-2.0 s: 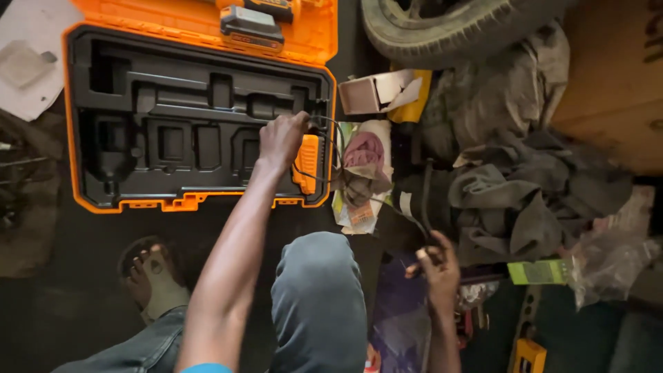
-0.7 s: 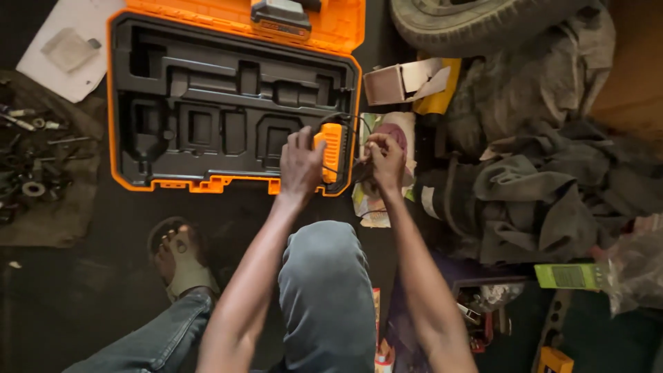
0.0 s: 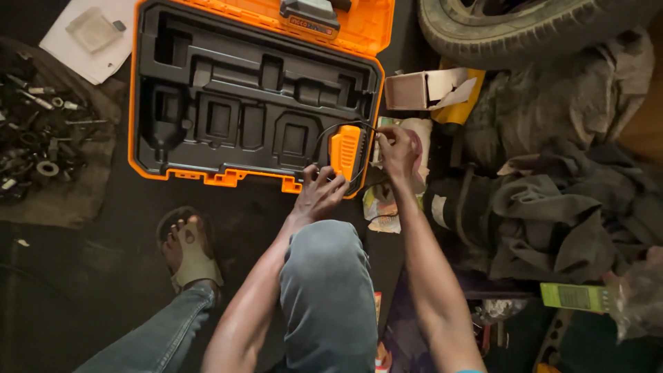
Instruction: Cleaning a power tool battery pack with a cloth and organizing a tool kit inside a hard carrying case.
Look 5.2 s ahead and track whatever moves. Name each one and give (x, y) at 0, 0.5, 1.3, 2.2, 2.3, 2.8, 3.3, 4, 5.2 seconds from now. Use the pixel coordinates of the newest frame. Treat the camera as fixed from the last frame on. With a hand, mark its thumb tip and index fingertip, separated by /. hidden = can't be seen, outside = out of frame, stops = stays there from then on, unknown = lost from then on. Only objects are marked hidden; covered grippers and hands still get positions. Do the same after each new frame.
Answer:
left hand: (339, 195)/(346, 185) (337, 199)/(342, 188) (340, 188)/(329, 152) (340, 231)/(354, 212) (339, 234)/(353, 215) (346, 235)/(351, 220) (334, 199)/(334, 194) (328, 186)/(313, 175) (319, 145)/(321, 144)
right hand: (380, 134)/(380, 128) (377, 136)/(377, 130) (371, 168)/(372, 155) (338, 228)/(348, 216) (338, 233)/(352, 214) (351, 246)/(357, 241) (385, 225)/(386, 219) (353, 127)/(361, 125) (368, 163)/(361, 141)

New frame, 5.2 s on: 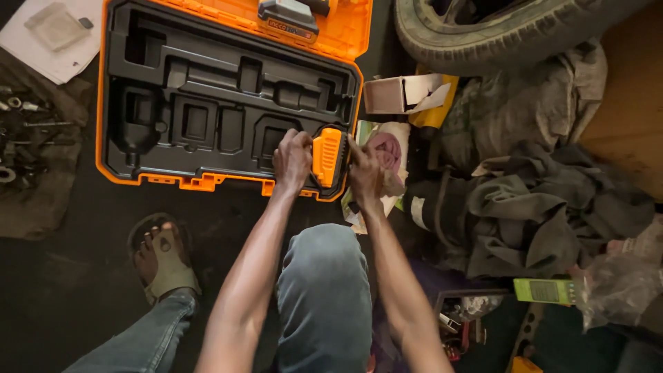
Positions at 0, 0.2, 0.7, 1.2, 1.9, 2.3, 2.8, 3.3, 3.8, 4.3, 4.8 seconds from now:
left hand: (307, 140)/(309, 140) (311, 147)/(312, 144) (312, 165)/(312, 149) (305, 234)/(307, 220) (304, 189)/(306, 182) (305, 178)/(304, 164) (310, 165)/(299, 148) (308, 173)/(306, 153) (304, 163)/(298, 144) (310, 153)/(300, 130) (311, 151)/(303, 136)
right hand: (356, 159)/(348, 137) (354, 175)/(356, 152) (350, 222)/(350, 210) (335, 217)/(328, 215) (327, 210)/(325, 208) (332, 210)/(338, 207) (328, 209)/(335, 191) (334, 203)/(338, 192) (336, 204)/(340, 195) (353, 184)/(356, 174) (352, 159)/(356, 148)

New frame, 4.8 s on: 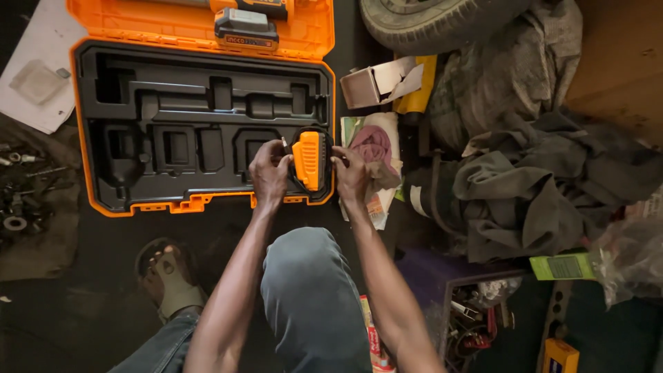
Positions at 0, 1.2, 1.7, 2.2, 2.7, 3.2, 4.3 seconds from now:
left hand: (290, 155)/(280, 142) (295, 170)/(286, 140) (294, 170)/(289, 144) (294, 174)/(285, 151) (293, 172)/(288, 159) (289, 162)/(285, 153) (291, 158)/(284, 147)

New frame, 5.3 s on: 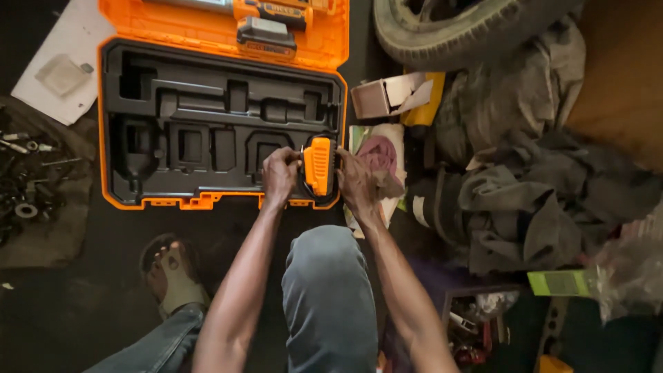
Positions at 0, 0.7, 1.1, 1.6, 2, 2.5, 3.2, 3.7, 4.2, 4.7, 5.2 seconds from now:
orange and gray battery pack: (266, 37) (266, 37) (266, 37) (266, 37) (266, 37) (266, 37) (266, 37) (266, 37) (266, 37) (266, 37) (236, 35)
brown cleaning rag: (388, 185) (388, 185) (388, 185) (388, 185) (375, 190) (374, 187) (344, 170) (338, 197) (347, 174) (377, 154) (385, 176)
left hand: (300, 161)/(297, 156) (301, 162)/(301, 155) (302, 166)/(296, 161) (298, 166)/(293, 160) (288, 166)/(284, 164) (262, 167)/(261, 163) (312, 191)/(315, 174) (317, 201)/(324, 182) (313, 200)/(324, 177) (300, 191)/(300, 171) (167, 197)/(156, 183)
right hand: (339, 173)/(339, 151) (338, 174)/(339, 152) (339, 175)/(341, 150) (366, 171)/(367, 156) (402, 194)/(408, 184) (379, 190)/(393, 169) (366, 155)/(365, 144) (347, 182)/(349, 171) (344, 172)/(349, 157) (363, 152)/(361, 131) (258, 62)/(249, 21)

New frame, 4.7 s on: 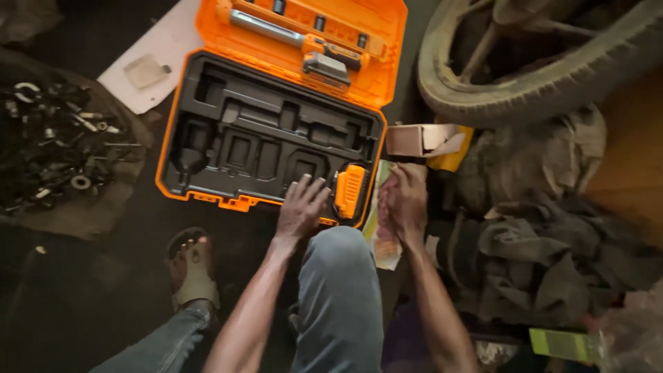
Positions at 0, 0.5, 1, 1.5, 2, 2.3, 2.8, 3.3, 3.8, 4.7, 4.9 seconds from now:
orange and gray battery pack: (326, 70) (301, 63) (311, 70) (282, 100) (291, 160) (303, 180) (311, 194) (313, 194) (317, 195) stops
brown cleaning rag: (398, 189) (402, 213) (405, 233) stops
left hand: (326, 211)/(330, 193) (206, 195)/(200, 181) (195, 188)/(189, 173) (286, 139)/(262, 97) (296, 187)/(280, 151) (303, 205)/(295, 171) (306, 204)/(303, 183) (306, 204)/(302, 182) (307, 204)/(303, 184) (307, 200)/(302, 185) (306, 197)/(299, 183)
right hand: (393, 185)/(396, 166) (311, 88)/(313, 53) (317, 87)/(319, 60) (297, 104)/(308, 95) (296, 179)/(308, 163) (311, 198)/(320, 182) (311, 212)/(322, 198) (311, 222)/(328, 219) (305, 238)/(301, 235) stops

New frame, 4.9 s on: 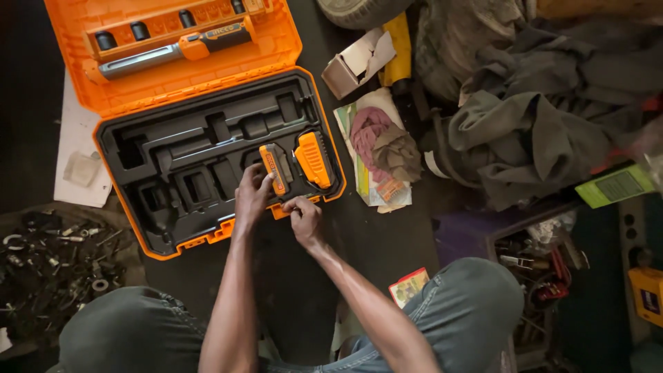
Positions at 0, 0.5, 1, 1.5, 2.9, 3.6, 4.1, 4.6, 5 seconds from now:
orange and gray battery pack: (276, 169) (277, 176) (255, 157) (251, 158) (213, 172) stops
orange and silver stick work light: (179, 50) (179, 50) (179, 50) (179, 50) (179, 50) (179, 50) (176, 49) (145, 11) (78, 106)
left hand: (272, 174)/(261, 164) (238, 129)/(216, 110) (230, 130)/(209, 97) (198, 120)/(176, 88) (139, 94)/(146, 86) (14, 119)/(5, 105) outside outside outside
right hand: (296, 208)/(288, 206) (294, 192)/(289, 185) (268, 175)/(260, 151) (273, 173)/(264, 152) (311, 148)/(304, 142) (242, 99)/(229, 89) (206, 56)/(189, 30) (178, 33)/(171, 6) (117, 128)/(120, 116)

